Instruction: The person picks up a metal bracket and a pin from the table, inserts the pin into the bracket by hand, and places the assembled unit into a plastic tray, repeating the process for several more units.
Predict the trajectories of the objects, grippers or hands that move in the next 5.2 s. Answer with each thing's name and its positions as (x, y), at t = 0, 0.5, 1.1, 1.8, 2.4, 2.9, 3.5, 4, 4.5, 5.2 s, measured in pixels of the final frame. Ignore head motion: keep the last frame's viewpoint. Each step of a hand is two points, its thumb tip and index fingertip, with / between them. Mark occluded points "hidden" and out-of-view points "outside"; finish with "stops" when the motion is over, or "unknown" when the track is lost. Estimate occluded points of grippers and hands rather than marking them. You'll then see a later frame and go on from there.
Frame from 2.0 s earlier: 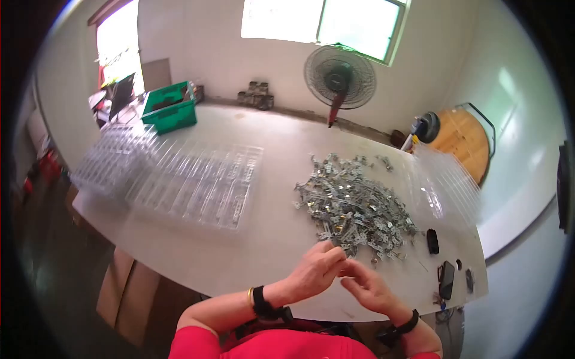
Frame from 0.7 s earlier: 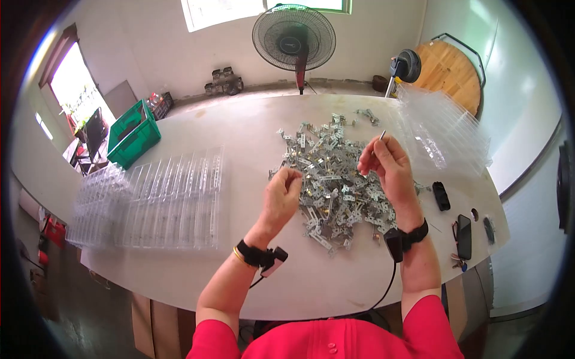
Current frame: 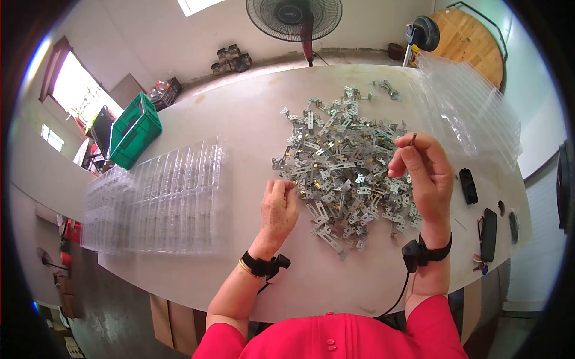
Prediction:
thin metal pin tool: (413, 139) (503, 175) (451, 170) (317, 174) (312, 184) (313, 175) (304, 194) (307, 199) (308, 202) (314, 200)
metal bracket: hidden hidden hidden (294, 199) (305, 214) (297, 200) (291, 195) (294, 197) (302, 200) (293, 201)
left hand: (292, 190)/(291, 185) (341, 211)/(342, 201) (354, 219)/(346, 217) (288, 199)/(290, 200) (303, 212)/(302, 210) (292, 198)/(299, 201) (286, 194)/(295, 202) (293, 197)/(299, 205) (305, 206)/(305, 212) (285, 193)/(296, 202)
right hand: (408, 148)/(400, 142) (488, 183)/(488, 169) (436, 182)/(432, 173) (316, 178)/(311, 173) (315, 187)/(314, 184) (321, 183)/(322, 179) (312, 199)/(312, 193) (313, 202)/(314, 195) (312, 206)/(314, 202) (319, 201)/(321, 198)

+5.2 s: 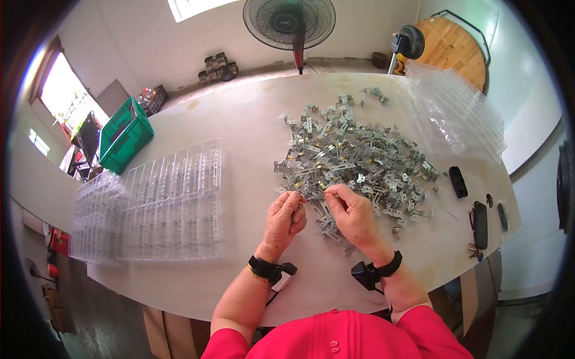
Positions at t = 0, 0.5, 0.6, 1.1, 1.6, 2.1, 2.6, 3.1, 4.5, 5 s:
thin metal pin tool: (323, 196) (322, 198) (323, 198) (325, 205) (320, 204) (336, 189) (316, 201) stops
metal bracket: (301, 198) (307, 201) (307, 200) (322, 211) (312, 206) (313, 199) (301, 199) (308, 200) (317, 208) (306, 199)
left hand: (293, 191)/(303, 200) (301, 197)/(308, 206) (305, 199)/(310, 208) (316, 207)/(319, 215) (305, 200)/(314, 210) (290, 198)/(306, 187) (287, 192)/(298, 187) (300, 197)/(310, 203) (315, 208)/(313, 207) (296, 195)/(306, 202)
right hand: (328, 196)/(330, 193) (328, 198)/(330, 197) (330, 198)/(331, 195) (330, 199)/(328, 206) (327, 209)/(329, 205) (344, 187)/(340, 188) (321, 202)/(320, 203) (322, 203)/(324, 204) (324, 201)/(326, 203) (327, 199)/(325, 204)

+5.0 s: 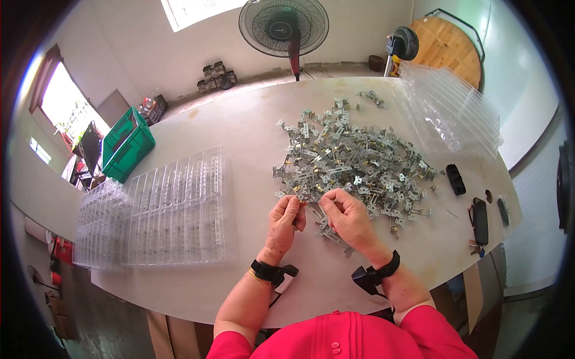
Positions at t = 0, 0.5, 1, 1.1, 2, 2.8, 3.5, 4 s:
thin metal pin tool: (316, 203) (315, 204) (316, 203) (316, 204) (320, 198) (318, 200) (330, 187) (322, 198)
metal bracket: (304, 201) (303, 201) (302, 202) (303, 203) (311, 212) (312, 214) (323, 209) (308, 201)
left hand: (293, 198)/(304, 205) (297, 200)/(303, 206) (296, 201)/(301, 207) (300, 204)/(303, 208) (318, 215)/(314, 212) (320, 215)/(315, 210) (316, 212)/(320, 210) (309, 206)/(304, 199)
right hand: (323, 200)/(322, 205) (323, 204)/(325, 204) (324, 204)/(326, 204) (324, 205)/(326, 203) (323, 199)/(321, 196) (322, 201)/(320, 199) (336, 188)/(333, 186) (326, 202)/(328, 200)

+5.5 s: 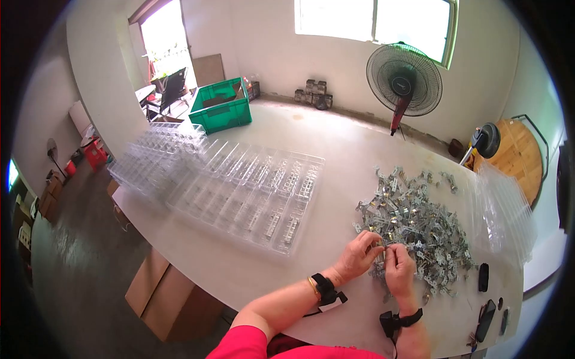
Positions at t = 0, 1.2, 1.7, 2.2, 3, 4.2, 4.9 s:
thin metal pin tool: (385, 248) (410, 233) (403, 229) (420, 226) (335, 319) (338, 314) (336, 314)
metal bracket: (379, 245) (386, 245) (390, 244) (393, 230) (181, 175) hidden hidden
left hand: (381, 249)/(380, 238) (381, 249)/(378, 244) (384, 247)/(385, 240) (386, 237)/(384, 231) (179, 176)/(176, 176) (184, 185)/(180, 183) (219, 162)/(213, 169)
right hand: (390, 249)/(389, 250) (413, 237)/(413, 237) (406, 231)/(404, 230) (422, 231)/(420, 229) (343, 319)/(340, 318) (344, 313)/(342, 317) (343, 312)/(341, 317)

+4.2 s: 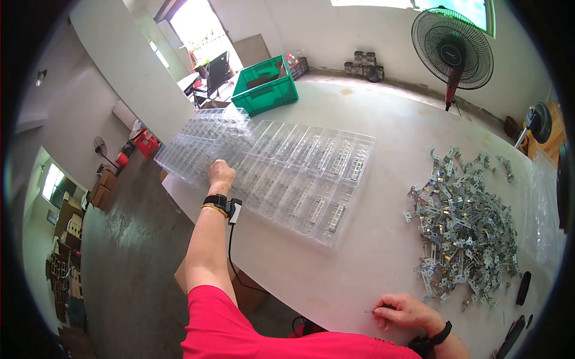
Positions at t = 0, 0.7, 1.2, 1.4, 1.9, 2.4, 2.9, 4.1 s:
thin metal pin tool: (371, 311) (369, 311) (370, 312) (370, 312) (375, 313) (379, 322) (381, 330) (391, 303)
left hand: (229, 169)/(225, 168) (259, 147)/(254, 154) unknown
right hand: (377, 312)/(375, 315) (376, 311)/(374, 314) (377, 313)/(375, 315) (377, 313)/(375, 315) (381, 316)/(381, 317) (386, 324)/(384, 325) (389, 329)/(385, 330) (398, 303)/(393, 304)

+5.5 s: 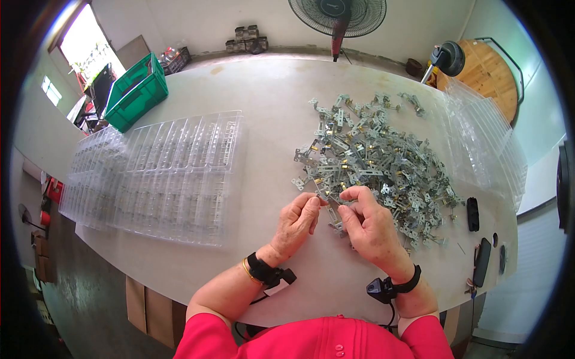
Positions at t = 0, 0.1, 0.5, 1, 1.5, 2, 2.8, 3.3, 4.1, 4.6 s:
thin metal pin tool: hidden hidden hidden hidden (345, 199) (341, 205) (342, 207) (342, 218) (338, 214) (358, 194)
metal bracket: (329, 199) (328, 199) (332, 205) (332, 212) (327, 200) (322, 205) (331, 213) (341, 227) (334, 214) (330, 202)
left hand: (315, 198)/(325, 204) (314, 198)/(324, 204) (324, 207)/(327, 206) (330, 216)/(331, 211) (314, 197)/(328, 207) (313, 198)/(328, 207) (325, 211)/(330, 214) (334, 226)/(335, 225) (325, 205)/(334, 218) (302, 191)/(330, 196)
right hand: (345, 210)/(346, 200) (345, 210)/(345, 196) (342, 211)/(339, 195) (343, 210)/(345, 210) (352, 202)/(353, 201) (350, 208)/(352, 207) (349, 204)/(340, 209) (346, 212)/(342, 218) (347, 221)/(347, 217) (362, 201)/(365, 198)

